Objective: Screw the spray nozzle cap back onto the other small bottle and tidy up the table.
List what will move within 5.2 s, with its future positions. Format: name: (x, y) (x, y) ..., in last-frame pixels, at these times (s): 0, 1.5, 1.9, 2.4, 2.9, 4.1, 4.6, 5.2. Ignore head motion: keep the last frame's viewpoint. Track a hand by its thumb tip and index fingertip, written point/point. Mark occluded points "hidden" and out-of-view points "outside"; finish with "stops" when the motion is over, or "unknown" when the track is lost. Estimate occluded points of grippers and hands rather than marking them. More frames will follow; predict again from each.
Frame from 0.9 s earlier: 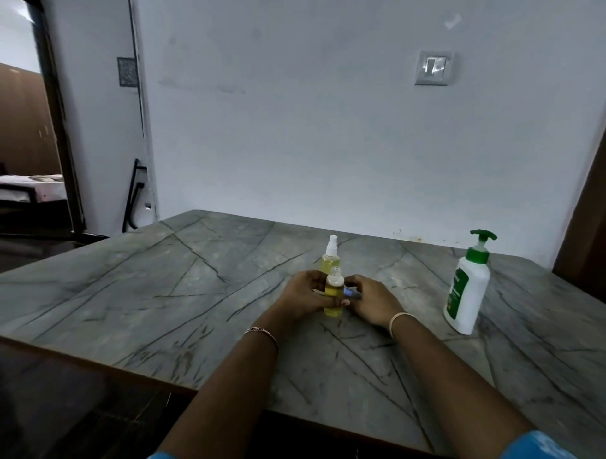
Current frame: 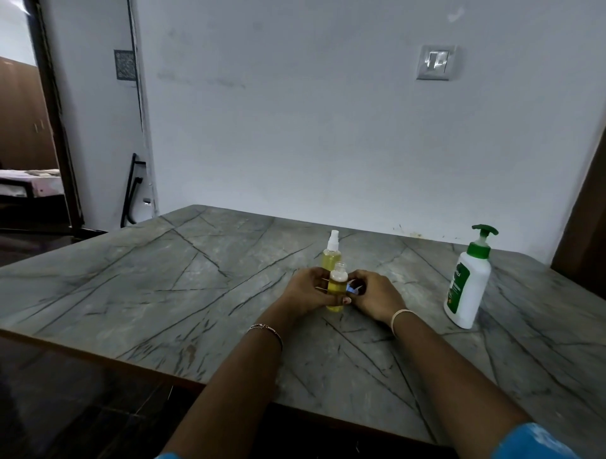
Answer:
blue spray nozzle cap: (352, 289) (425, 229) (440, 236) (408, 232) (380, 253) (382, 259) stops
small clear bottle of yellow liquid: (336, 291) (371, 285) (375, 286) stops
left hand: (348, 302)/(335, 275) (381, 293)/(373, 277) (381, 295)/(375, 278) (382, 294)/(376, 277) (386, 294)/(379, 281) stops
right hand: (343, 294)/(342, 280) (416, 224)/(411, 235) (431, 232)/(427, 237) (398, 233)/(401, 236) (377, 256)/(373, 253) (389, 252)/(378, 247) (391, 254)/(379, 249) (401, 254)/(390, 249)

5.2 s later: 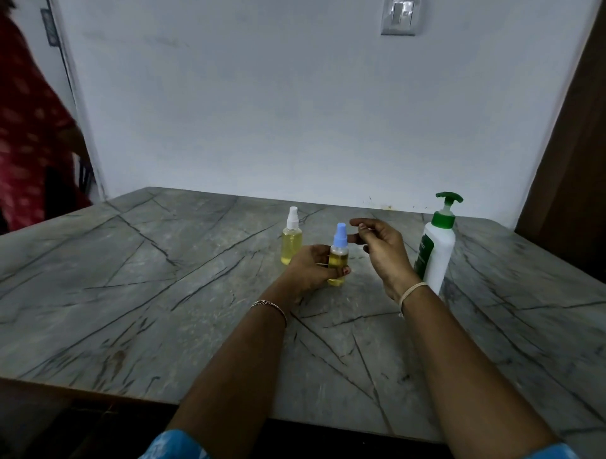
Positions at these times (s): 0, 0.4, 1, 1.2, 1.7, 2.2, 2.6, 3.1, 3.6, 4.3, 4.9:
small clear bottle of yellow liquid: (337, 266) (336, 266) (338, 265) (337, 265) (338, 265) (337, 264) (341, 261) (340, 254) stops
left hand: (349, 271)/(340, 254) (348, 270)/(339, 253) (349, 272)/(343, 256) (346, 274)/(344, 260) (348, 274)/(343, 259) (349, 272)/(340, 256) (336, 268)/(322, 251) (291, 248)/(275, 233) (297, 252)/(278, 238) (325, 254)/(315, 245) (328, 263)/(320, 250)
right hand: (362, 228)/(351, 223) (359, 231)/(349, 223) (333, 240)/(333, 227) (338, 240)/(335, 230) (334, 241)/(342, 230) (333, 243)/(341, 229) (331, 261)/(343, 241) (334, 253)/(344, 236) (333, 251)/(345, 234) (389, 243)/(408, 229) (409, 262)/(436, 248)

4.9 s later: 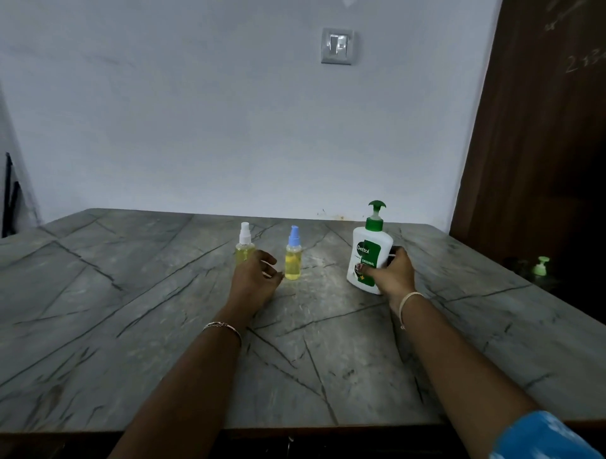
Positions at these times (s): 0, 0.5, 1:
white and green Dettol pump bottle: (370, 255) (358, 247) (355, 245)
right hand: (357, 267)/(380, 253) (358, 269)/(353, 251) (364, 265)/(350, 247)

